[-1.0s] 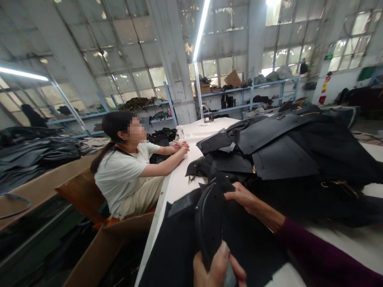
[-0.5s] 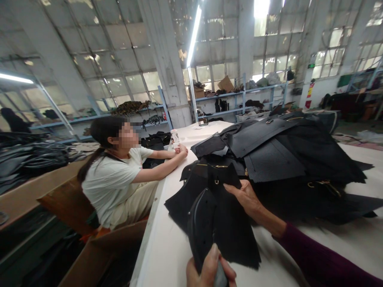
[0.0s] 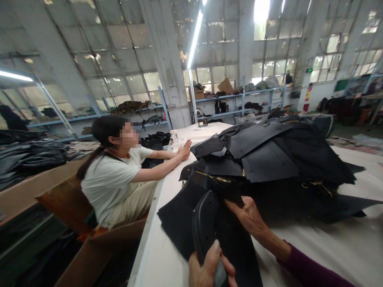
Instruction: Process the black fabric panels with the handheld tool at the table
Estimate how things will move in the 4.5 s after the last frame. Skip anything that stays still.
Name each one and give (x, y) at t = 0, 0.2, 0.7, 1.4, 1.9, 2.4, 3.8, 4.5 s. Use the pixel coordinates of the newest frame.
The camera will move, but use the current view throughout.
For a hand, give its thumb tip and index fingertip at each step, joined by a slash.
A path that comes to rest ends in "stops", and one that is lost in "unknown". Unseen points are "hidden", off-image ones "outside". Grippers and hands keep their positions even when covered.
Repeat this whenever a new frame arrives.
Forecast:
dark gray handheld tool: hidden (206, 236) (201, 234) (227, 247) (216, 243) (208, 240) (202, 238) (206, 244)
black fabric panel with gold zipper and ring: (223, 227) (222, 230) (222, 232) (209, 236) (232, 241) (237, 251) (221, 241) (195, 256)
right hand: (225, 200)/(238, 209) (226, 205)/(242, 213) (231, 200)/(240, 209) (230, 204)/(241, 213) (236, 207)/(249, 212) (240, 197)/(245, 204) (235, 201)/(237, 208) (222, 222)/(218, 207)

